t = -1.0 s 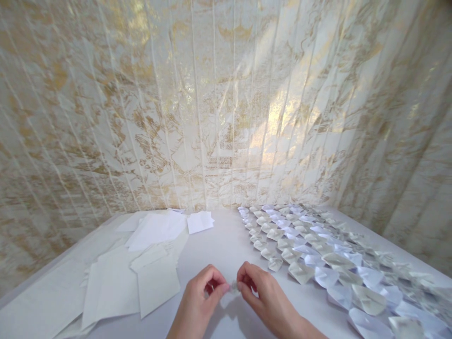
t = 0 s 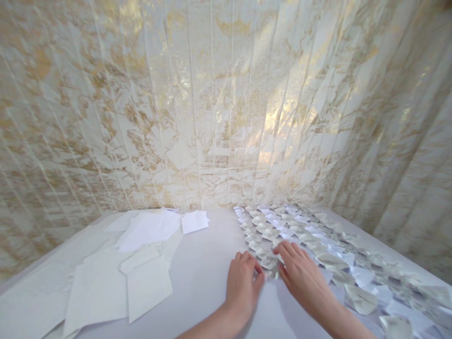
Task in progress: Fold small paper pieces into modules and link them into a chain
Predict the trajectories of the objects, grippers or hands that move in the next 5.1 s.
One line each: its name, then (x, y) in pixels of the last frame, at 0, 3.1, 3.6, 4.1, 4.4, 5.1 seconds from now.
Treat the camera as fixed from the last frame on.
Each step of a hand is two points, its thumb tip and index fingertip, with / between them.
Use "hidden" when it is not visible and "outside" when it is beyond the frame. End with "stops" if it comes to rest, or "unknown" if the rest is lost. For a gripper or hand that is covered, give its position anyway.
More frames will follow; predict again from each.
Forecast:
batch of folded paper modules: (335, 259) hidden (345, 244) stops
small off-white paper piece: hidden hidden hidden (143, 277) (138, 275) (211, 286)

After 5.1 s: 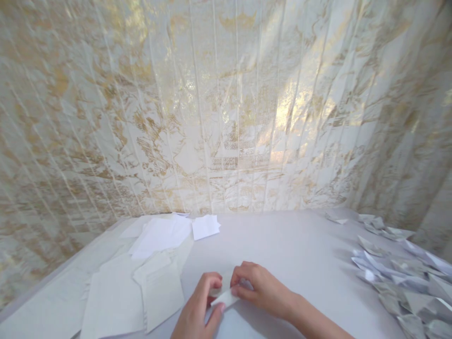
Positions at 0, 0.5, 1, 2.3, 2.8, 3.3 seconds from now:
small off-white paper piece: (225, 299) (229, 287) (224, 286) hidden hidden (227, 284)
left hand: (216, 301)/(221, 289) (225, 322)/(230, 290) (219, 320)/(228, 294) unknown
right hand: (237, 290)/(233, 292) (235, 276)/(229, 278) (234, 273)/(228, 277) unknown

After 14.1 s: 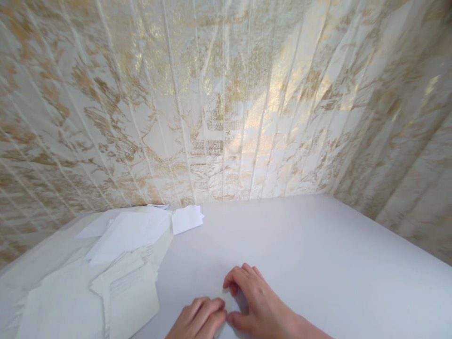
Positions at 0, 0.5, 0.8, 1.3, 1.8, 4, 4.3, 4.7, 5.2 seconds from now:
small off-white paper piece: (227, 303) (222, 308) (220, 312) (222, 311) (221, 306) (224, 309) (224, 306) (223, 308) (224, 312)
right hand: (238, 316)/(227, 293) (234, 321)/(227, 311) (225, 320)/(225, 309) (232, 311)/(228, 311) (238, 313)/(228, 326) (236, 305)/(226, 307) (235, 312)/(225, 309) (231, 309)/(224, 309) (231, 301)/(231, 311)

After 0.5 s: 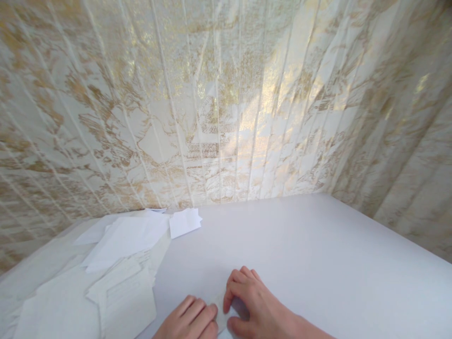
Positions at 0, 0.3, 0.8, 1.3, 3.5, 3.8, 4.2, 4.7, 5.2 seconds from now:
right hand: (232, 326)/(225, 316) (224, 325)/(223, 313) (230, 316)/(226, 316) (235, 318)/(226, 331) (234, 309)/(224, 311) (233, 316)/(223, 313) (229, 313)/(222, 314) (229, 306)/(229, 316) (228, 305)/(228, 308)

